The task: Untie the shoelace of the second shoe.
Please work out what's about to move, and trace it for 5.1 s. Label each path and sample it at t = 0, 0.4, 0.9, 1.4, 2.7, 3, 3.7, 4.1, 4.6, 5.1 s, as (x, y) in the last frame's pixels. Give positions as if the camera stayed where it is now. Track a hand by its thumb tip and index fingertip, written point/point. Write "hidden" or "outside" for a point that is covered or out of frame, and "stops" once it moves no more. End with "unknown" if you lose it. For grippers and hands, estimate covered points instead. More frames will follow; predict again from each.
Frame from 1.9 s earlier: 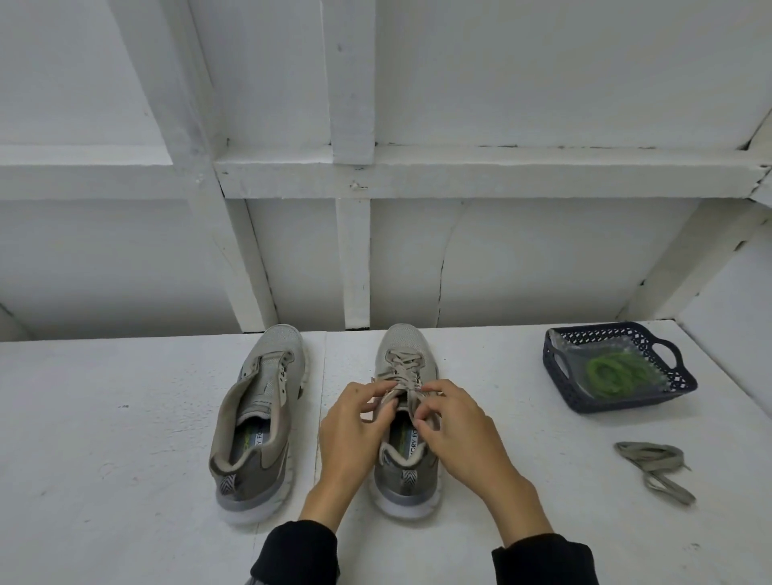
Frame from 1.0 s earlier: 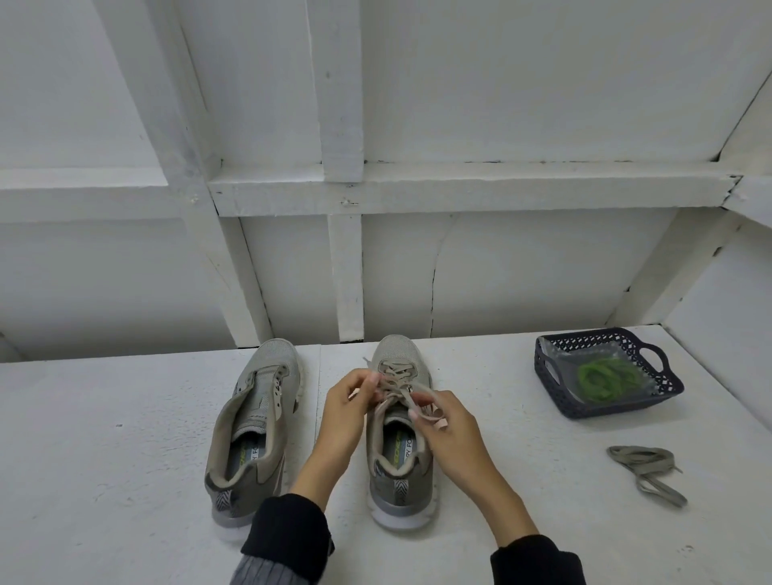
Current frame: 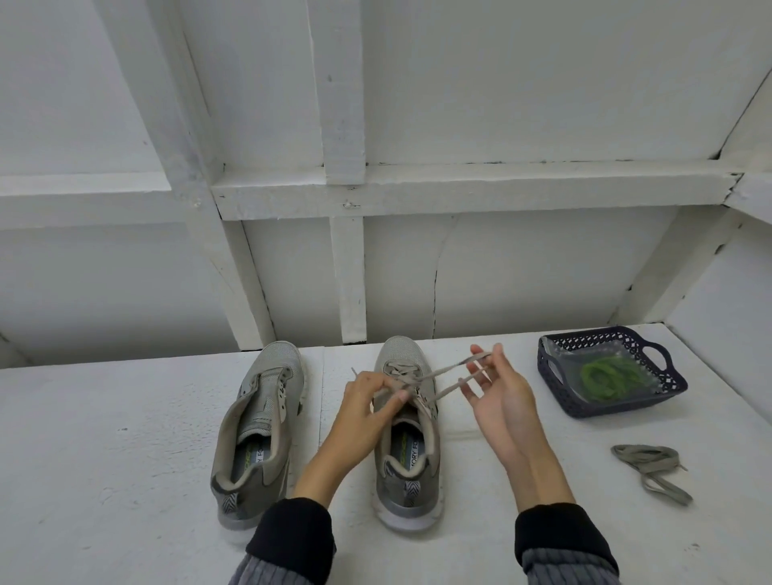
grey shoelace: (414, 381) (405, 395) (405, 392) (406, 390) (400, 389) (407, 397) (421, 396) (413, 391) (410, 392) (421, 391)
left hand: (405, 390)/(406, 396) (319, 346)/(319, 336) (405, 395)/(399, 393) (392, 394)/(387, 402) (390, 419)/(385, 424) (389, 417)/(383, 424) (385, 418)/(381, 416) (386, 418)/(381, 415) (394, 411)/(389, 395) (419, 401)/(413, 401)
right hand: (493, 345)/(478, 352) (499, 377)/(494, 381) (412, 403)/(411, 399) (433, 398)/(440, 399) (402, 395)/(403, 399) (424, 370)/(428, 387) (501, 363)/(496, 376) (438, 395)/(447, 393) (425, 403)/(430, 410) (431, 409)/(428, 416)

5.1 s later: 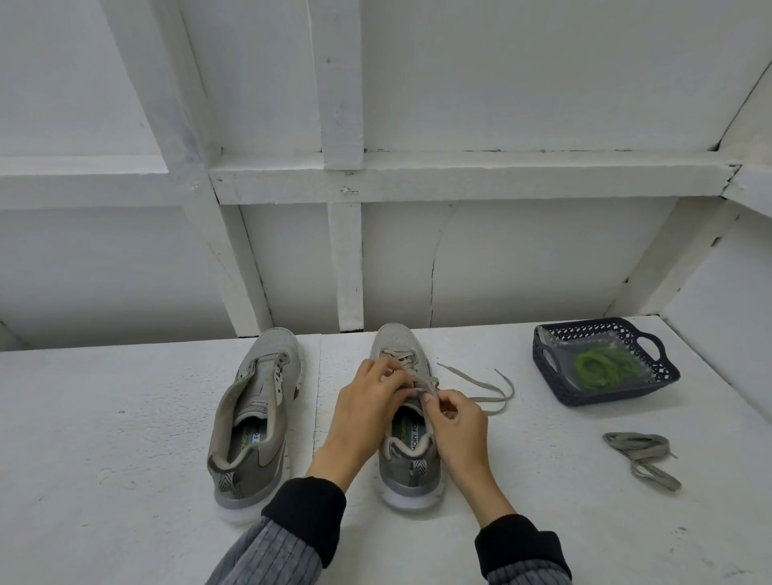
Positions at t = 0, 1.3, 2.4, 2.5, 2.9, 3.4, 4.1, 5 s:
grey shoelace: (416, 376) (414, 375) (404, 376) (404, 375) (402, 372) stops
left hand: (414, 386)/(409, 386) (412, 384)/(413, 383) (361, 392)/(367, 392) (380, 380)/(383, 384) (387, 373)/(382, 380) (380, 386)/(382, 383) (378, 394)/(376, 387) (378, 397)/(376, 390)
right hand: (426, 394)/(423, 401) (427, 396)/(424, 402) (423, 398)/(427, 403) (422, 393)/(426, 393) (425, 378)/(429, 391) (416, 380)/(422, 383) (433, 373)/(433, 364) (393, 378)/(393, 371)

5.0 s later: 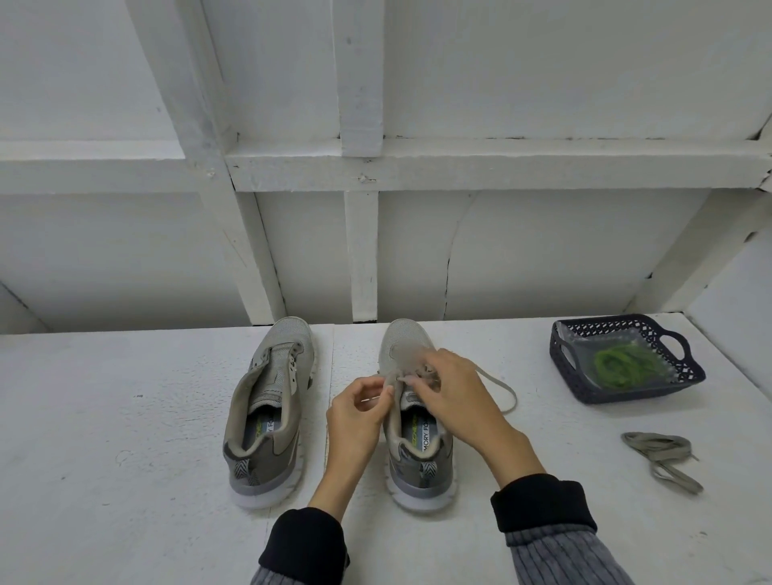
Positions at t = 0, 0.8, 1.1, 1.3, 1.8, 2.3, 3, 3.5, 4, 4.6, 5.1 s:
left hand: (392, 389)/(390, 382) (389, 388)/(389, 382) (387, 387)/(387, 383) (390, 387)/(389, 383) (419, 376)/(424, 363) (382, 366)/(386, 352) (374, 340)/(375, 351) (389, 351)/(396, 361) (365, 373)/(365, 383) (404, 367)/(398, 369) (382, 375)/(383, 379)
right hand: (408, 371)/(408, 363) (472, 350)/(468, 359) (452, 363)/(450, 363) (419, 386)/(436, 391) (440, 379)/(444, 406) (441, 379)/(440, 406) (436, 382)/(438, 403) (437, 386)/(441, 400) (437, 384)/(441, 400) (430, 369)/(429, 373) (431, 370)/(434, 377)

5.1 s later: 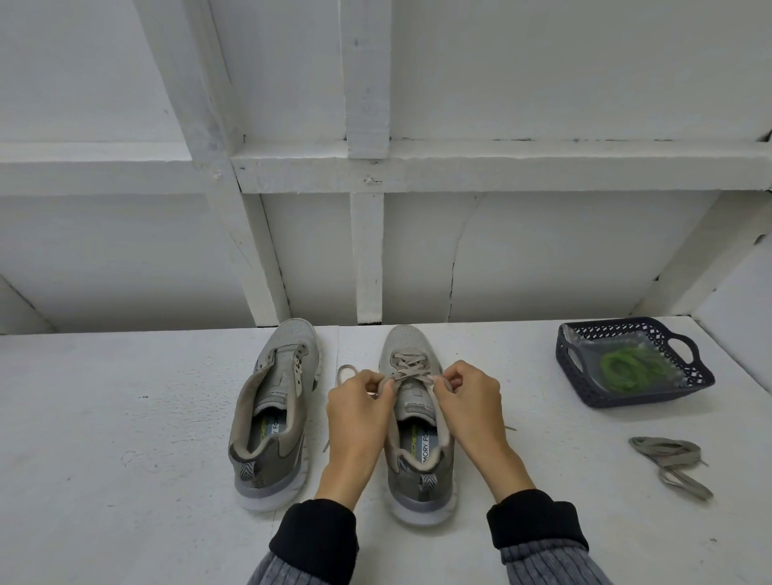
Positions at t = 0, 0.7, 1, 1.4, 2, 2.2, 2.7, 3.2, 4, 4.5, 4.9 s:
left hand: (388, 378)/(389, 381) (388, 382)/(389, 387) (386, 380)/(390, 386) (387, 382)/(389, 386) (386, 384)/(390, 386) (386, 383)/(389, 388) (386, 383)/(389, 388) (392, 380)/(393, 383) (391, 356)/(391, 344) (407, 356)/(414, 365) (421, 375)/(420, 371)
right hand: (437, 373)/(440, 380) (460, 366)/(456, 365) (416, 375)/(408, 355) (426, 348)/(418, 357) (420, 361)/(419, 376) (451, 340)/(445, 360) (464, 378)/(454, 364) (442, 380)/(441, 402) stops

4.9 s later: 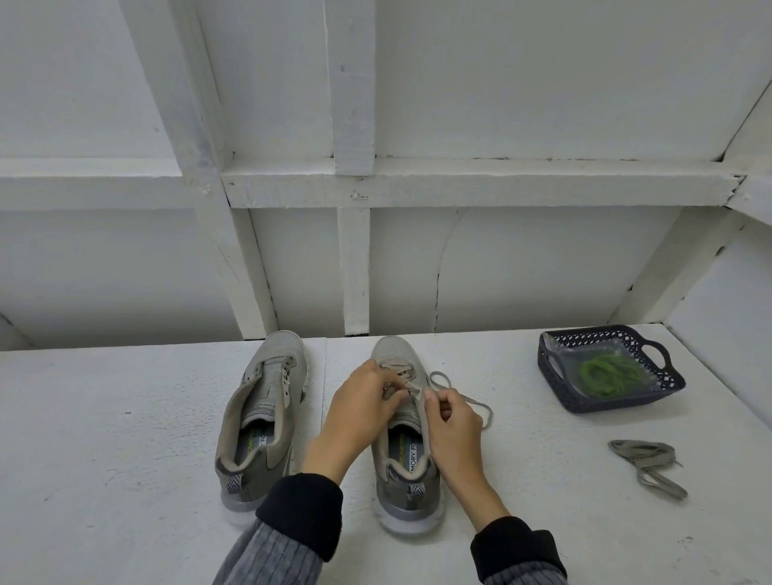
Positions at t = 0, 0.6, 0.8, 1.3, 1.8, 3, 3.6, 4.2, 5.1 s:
grey shoelace: (408, 379) (396, 383) (397, 378) (398, 380) (399, 380) (395, 384) (390, 381) (387, 383) (416, 391)
left hand: (408, 383)/(406, 380) (364, 353)/(369, 362) (374, 356)/(375, 366) (384, 378)/(384, 383) (381, 382)/(379, 386) (371, 397)/(373, 401) stops
right hand: (428, 390)/(425, 407) (422, 392)/(424, 407) (423, 392)/(424, 409) (414, 390)/(416, 392) (424, 387)/(426, 397) (432, 367)/(431, 368) (401, 355)/(398, 366) (395, 368)/(392, 376) (466, 356)/(460, 364)

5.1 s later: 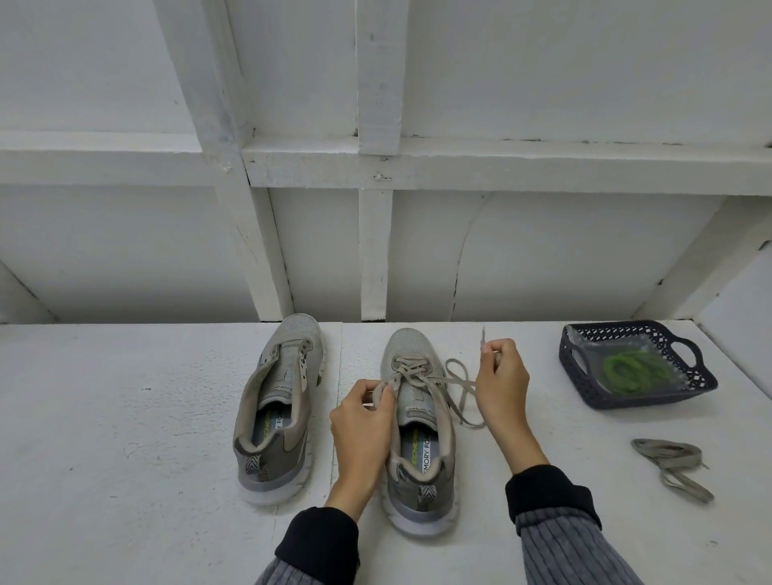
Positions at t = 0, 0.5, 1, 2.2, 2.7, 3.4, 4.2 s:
grey shoelace: (434, 380) (416, 376) (427, 377) (432, 371) (424, 371) (413, 374) (414, 371)
left hand: (388, 385)/(393, 390) (391, 383)/(394, 389) (427, 383)/(427, 368) (428, 374)/(428, 375) (409, 344)/(414, 351) (370, 334)/(375, 347) (403, 368)/(401, 370)
right hand: (487, 346)/(481, 354) (423, 380)/(441, 386) (444, 378)/(448, 407) (446, 378)/(446, 405) (447, 379)/(447, 406) (449, 379)/(452, 407) (427, 373)/(429, 378)

